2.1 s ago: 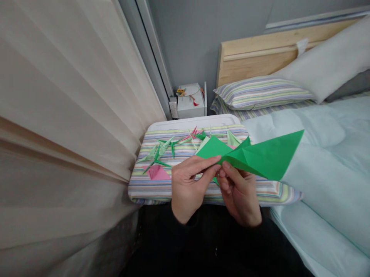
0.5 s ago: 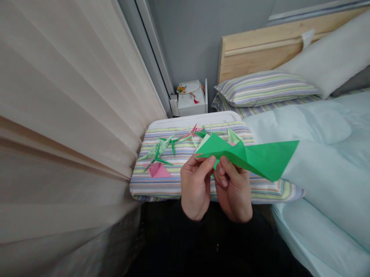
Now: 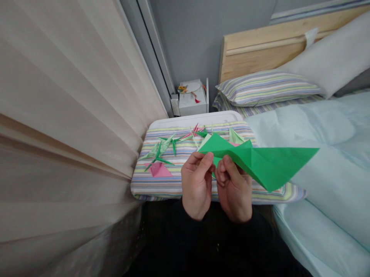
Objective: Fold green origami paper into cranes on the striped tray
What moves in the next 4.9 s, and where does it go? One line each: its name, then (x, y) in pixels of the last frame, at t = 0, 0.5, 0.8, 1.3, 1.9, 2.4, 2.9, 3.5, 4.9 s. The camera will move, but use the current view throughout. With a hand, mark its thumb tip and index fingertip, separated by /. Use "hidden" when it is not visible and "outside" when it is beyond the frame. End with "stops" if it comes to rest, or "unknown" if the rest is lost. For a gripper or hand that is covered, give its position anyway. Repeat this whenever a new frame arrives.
creased green origami paper: (260, 163) (261, 164) (265, 164) (264, 158) (243, 127) (249, 133) (258, 172) (261, 170) (252, 147)
left hand: (213, 153)/(208, 161) (216, 153)/(211, 164) (196, 149)/(195, 154) (216, 158)/(212, 160) (220, 160)/(217, 168) (214, 160)/(211, 166) (220, 158)/(216, 161) (202, 150)/(198, 158) (217, 162)/(214, 165)
right hand: (223, 155)/(226, 174) (220, 156)/(220, 174) (224, 155)/(225, 170) (224, 155)/(227, 168) (220, 154)/(225, 165) (231, 148)/(236, 161) (220, 157)/(225, 177) (223, 157)/(229, 173) (221, 156)/(226, 170)

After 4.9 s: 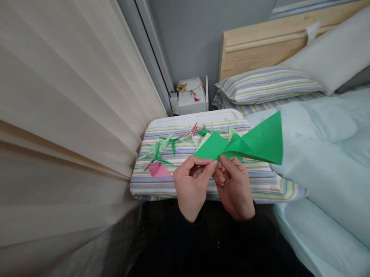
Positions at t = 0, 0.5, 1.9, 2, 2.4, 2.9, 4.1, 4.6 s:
creased green origami paper: (251, 146) (236, 138) (227, 134) (228, 133) (231, 134) (233, 148) (233, 149) (213, 148)
left hand: (216, 162)/(212, 165) (217, 163)/(213, 162) (215, 162)/(211, 163) (215, 162)/(211, 163) (214, 161)/(206, 159) (221, 159)/(214, 162) (193, 149)/(198, 156) (211, 161)/(209, 163)
right hand: (219, 156)/(226, 171) (217, 156)/(221, 168) (218, 152)/(226, 161) (220, 151)/(228, 159) (222, 150)/(228, 159) (216, 156)/(223, 169) (218, 161)/(225, 171) (209, 165)/(217, 172)

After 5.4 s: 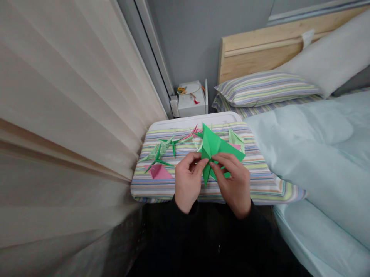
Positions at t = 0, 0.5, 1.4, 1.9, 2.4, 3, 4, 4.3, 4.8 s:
creased green origami paper: (209, 148) (208, 147) (210, 142) (213, 148) (213, 147) (208, 145) (207, 146) (206, 168) (209, 182)
left hand: (208, 159)/(206, 162) (210, 159)/(206, 158) (210, 162)/(209, 156) (215, 166)/(212, 161) (214, 165)/(211, 164) (210, 161)/(206, 153) (203, 162)/(204, 153) (205, 162)/(208, 153) (213, 166)/(218, 170)
right hand: (213, 163)/(209, 159) (214, 165)/(208, 163) (219, 165)/(233, 159) (220, 163)/(230, 154) (217, 165)/(229, 156) (214, 167)/(227, 159) (224, 161)/(220, 161) (222, 165)/(215, 164) (225, 172)/(216, 174)

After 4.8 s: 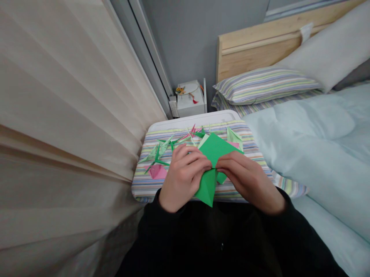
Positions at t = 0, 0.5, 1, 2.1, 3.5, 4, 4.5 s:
creased green origami paper: (205, 181) (206, 184) (206, 184) (213, 167) (205, 161) (208, 159) (213, 154)
left hand: (209, 165)/(214, 169) (210, 167)/(213, 173) (210, 166)/(211, 172) (200, 162)/(196, 145) (194, 156)/(190, 151) (192, 154)/(188, 147) (200, 165)/(196, 151)
right hand: (221, 170)/(211, 172) (217, 173)/(215, 176) (217, 172)/(217, 176) (221, 167)/(226, 150) (225, 157)/(229, 152) (229, 154)/(232, 150) (234, 152)/(237, 147)

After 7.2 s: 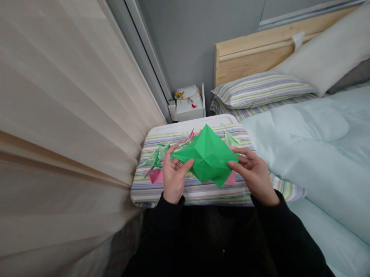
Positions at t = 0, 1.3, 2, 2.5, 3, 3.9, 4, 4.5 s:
creased green origami paper: (206, 155) (218, 190) (216, 198) (212, 175) (213, 177) (212, 159) (214, 159) (208, 158)
left hand: (194, 159)/(178, 145) (206, 190)/(217, 184) (219, 192)/(221, 191) (222, 182)/(218, 174) (217, 178)/(216, 183) (208, 167)/(210, 160) (210, 171)/(212, 159) (213, 168)/(213, 163)
right hand: (227, 163)/(231, 154) (233, 160)/(233, 167) (228, 192)/(224, 193) (225, 172)/(223, 173) (227, 174)/(231, 175) (237, 162)/(238, 163) (238, 162)/(238, 163) (230, 168)/(230, 164)

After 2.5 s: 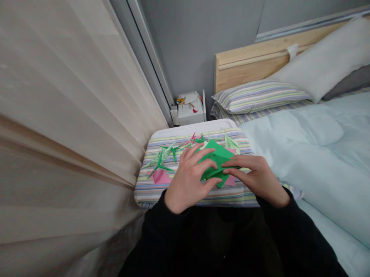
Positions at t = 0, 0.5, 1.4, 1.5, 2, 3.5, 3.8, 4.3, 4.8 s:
creased green origami paper: (212, 173) (213, 174) (212, 158) (213, 158) (208, 157) (200, 154) (202, 155) (199, 153) (194, 152)
left hand: (221, 179)/(217, 172) (216, 176)/(215, 180) (208, 166)/(210, 159) (210, 169)/(212, 158) (212, 166)/(213, 161) (196, 155)/(189, 166) (192, 154)/(186, 163) (188, 152)/(184, 162) (193, 160)/(188, 165)
right hand: (223, 170)/(222, 171) (226, 172)/(229, 173) (234, 161)/(235, 162) (235, 161)/(235, 162) (228, 167)/(228, 163) (222, 162)/(228, 156) (230, 164)/(229, 159) (231, 163)/(229, 152) (227, 162)/(228, 158)

